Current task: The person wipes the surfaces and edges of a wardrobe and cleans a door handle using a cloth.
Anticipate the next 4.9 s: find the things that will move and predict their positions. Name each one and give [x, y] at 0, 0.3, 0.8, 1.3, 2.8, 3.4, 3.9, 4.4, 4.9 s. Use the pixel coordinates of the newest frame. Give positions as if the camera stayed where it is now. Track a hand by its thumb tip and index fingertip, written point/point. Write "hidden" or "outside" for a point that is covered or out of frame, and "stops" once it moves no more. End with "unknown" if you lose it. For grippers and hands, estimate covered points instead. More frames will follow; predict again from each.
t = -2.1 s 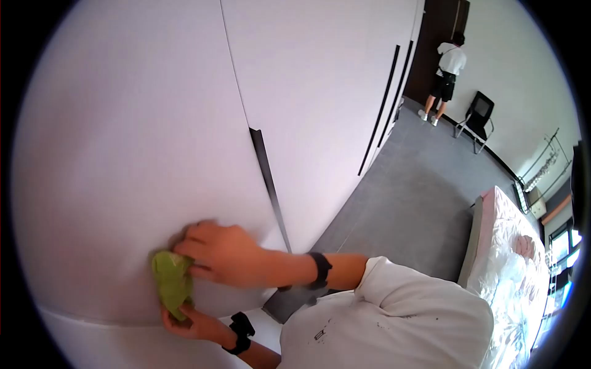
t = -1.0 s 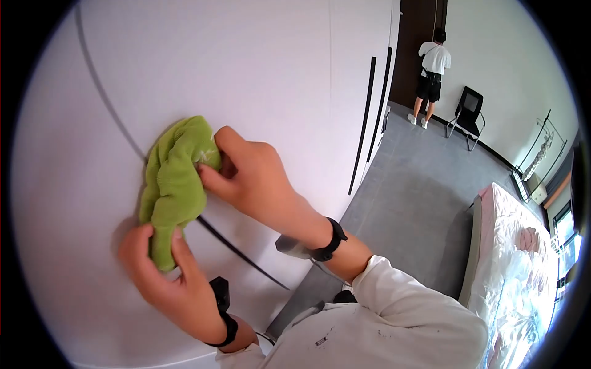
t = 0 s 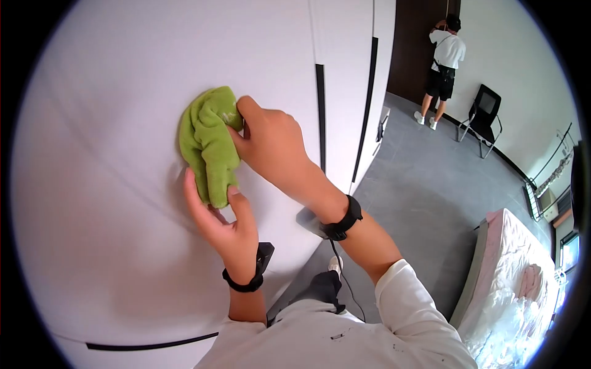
green cleaning cloth: [211, 143] [282, 80] [351, 39] [367, 41] [343, 81] [361, 109] [364, 107] [371, 98] [366, 93]
left hand: [232, 188]/[193, 168] [286, 126]/[250, 121] [375, 70]/[371, 49] [381, 62]/[382, 48] [343, 109]/[334, 99] [369, 130]/[354, 124] [366, 124]/[357, 116] [364, 115]/[354, 107] [365, 108]/[355, 101]
right hand: [228, 129]/[246, 122] [295, 72]/[309, 68] [340, 37]/[345, 38] [362, 40]/[370, 44] [354, 76]/[357, 74] [369, 100]/[371, 100] [372, 106]/[370, 94] [381, 86]/[380, 81] [366, 80]/[368, 74]

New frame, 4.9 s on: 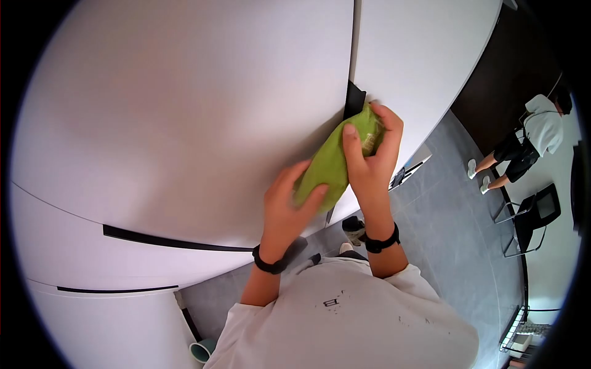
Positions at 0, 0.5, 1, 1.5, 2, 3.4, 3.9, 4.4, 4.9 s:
green cleaning cloth: [336, 159] [340, 155] [352, 146] [325, 148] [322, 149] [406, 177] [369, 180] [428, 128] [454, 122]
left hand: [319, 187]/[306, 163] [326, 190]/[314, 165] [330, 183]/[312, 162] [296, 189]/[296, 177] [302, 208]/[309, 199] [398, 211]/[394, 190] [364, 206]/[357, 191] [422, 152]/[429, 137] [455, 136]/[459, 123]
right hand: [350, 126]/[368, 110] [343, 102]/[374, 93] [383, 130]/[400, 107] [338, 139]/[354, 98] [328, 136]/[344, 100] [410, 161]/[416, 143] [374, 174]/[381, 158] [428, 130]/[443, 121] [450, 124]/[457, 116]

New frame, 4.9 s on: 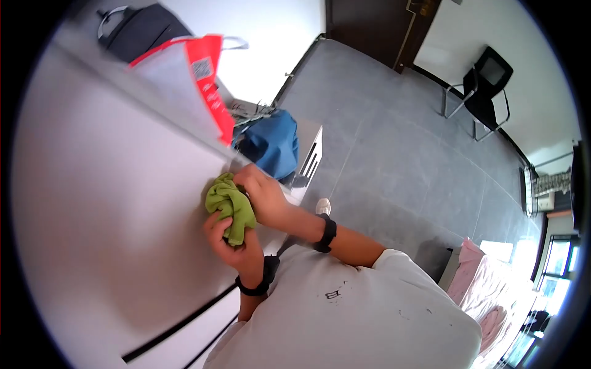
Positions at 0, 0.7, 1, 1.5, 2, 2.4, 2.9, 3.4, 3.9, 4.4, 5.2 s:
green cleaning cloth: [231, 207] [424, 95] [432, 68] [414, 23] [423, 6] [418, 0] outside outside outside outside outside
left hand: [244, 226]/[227, 218] [415, 95]/[427, 91] [425, 64]/[430, 57] [412, 24]/[407, 23] [421, 3]/[417, 3] outside outside outside outside outside outside
right hand: [238, 196]/[235, 181] [423, 102]/[428, 88] [434, 74]/[435, 66] [420, 26]/[420, 20] [426, 8]/[426, 11] [421, 4]/[419, 5] outside/[428, 1] outside outside outside outside

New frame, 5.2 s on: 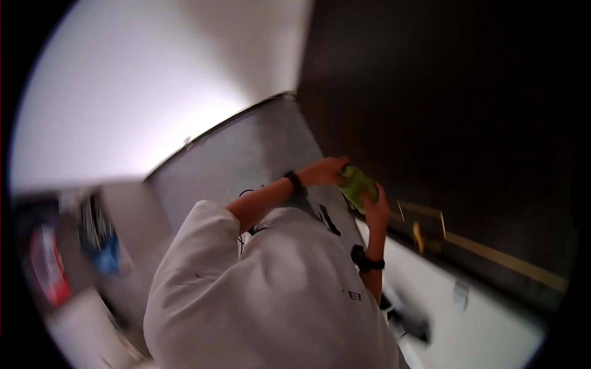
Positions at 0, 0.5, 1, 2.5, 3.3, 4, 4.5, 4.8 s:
green cleaning cloth: [357, 186] [199, 270] [141, 318] [69, 307] [90, 329] [89, 352] stops
left hand: [347, 179]/[349, 168] [198, 279]/[191, 273] [146, 327]/[141, 327] [74, 313]/[72, 310] [92, 331]/[93, 331] [92, 353]/[92, 354] stops
right hand: [364, 190]/[374, 184] [205, 268]/[198, 258] [144, 314]/[136, 309] [69, 305]/[66, 302] [90, 328]/[88, 327] [88, 350]/[86, 351] stops

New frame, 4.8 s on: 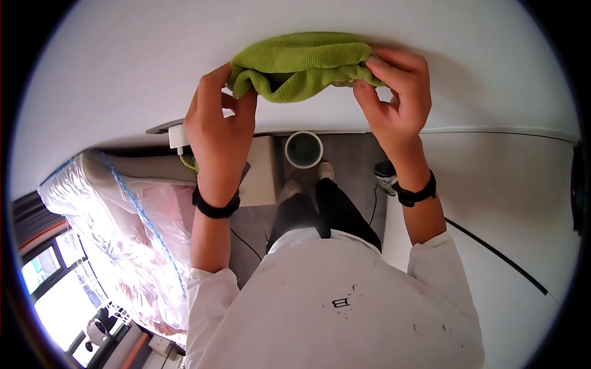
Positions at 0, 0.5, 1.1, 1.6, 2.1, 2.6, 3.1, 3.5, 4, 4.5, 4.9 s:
green cleaning cloth: [303, 65] [306, 75] [305, 79] [305, 79] [305, 83] [307, 74] [357, 141] [411, 276] [459, 283] [490, 295] [534, 295]
left hand: [249, 89]/[235, 68] [240, 97]/[232, 74] [240, 99]/[231, 73] [236, 96]/[231, 73] [236, 99]/[230, 76] [239, 90]/[234, 74] [315, 135]/[311, 124] [431, 248]/[439, 247] [455, 280]/[473, 282] [484, 287]/[504, 279] [526, 296]/[543, 281]
right hand: [357, 75]/[370, 60] [360, 82]/[374, 68] [360, 83]/[374, 70] [360, 85]/[373, 70] [363, 90]/[376, 75] [359, 85]/[379, 75] [388, 151]/[399, 134] [401, 290]/[428, 272] [459, 292]/[468, 288] [493, 300]/[499, 302] [534, 298]/[536, 306]

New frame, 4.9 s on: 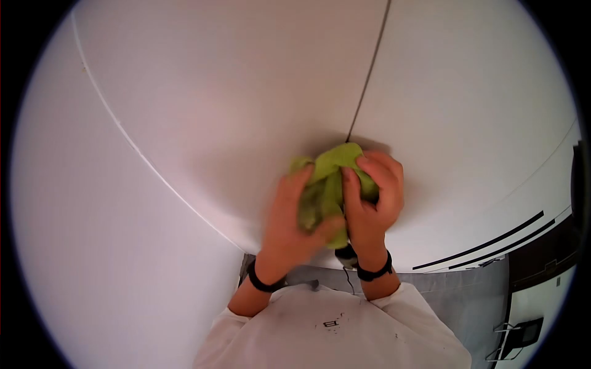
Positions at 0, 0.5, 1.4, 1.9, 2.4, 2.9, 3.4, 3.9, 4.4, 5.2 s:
green cleaning cloth: [330, 186] [309, 207] [319, 213] [287, 243] [341, 274] [268, 226] [262, 207] [401, 163] [355, 151] [358, 143]
left hand: [330, 211]/[297, 167] [307, 222]/[308, 184] [315, 242]/[308, 198] [277, 249]/[265, 210] [311, 271]/[332, 259] [262, 258]/[269, 207] [262, 239]/[261, 195] [369, 219]/[378, 185] [317, 187]/[313, 154] [339, 188]/[329, 151]
right hand: [347, 171]/[363, 160] [335, 187]/[341, 176] [343, 197]/[345, 189] [301, 259]/[315, 231] [359, 260]/[380, 242] [270, 217]/[285, 174] [308, 203]/[296, 179] [421, 142]/[449, 134] [404, 133]/[420, 122] [397, 117]/[413, 96]

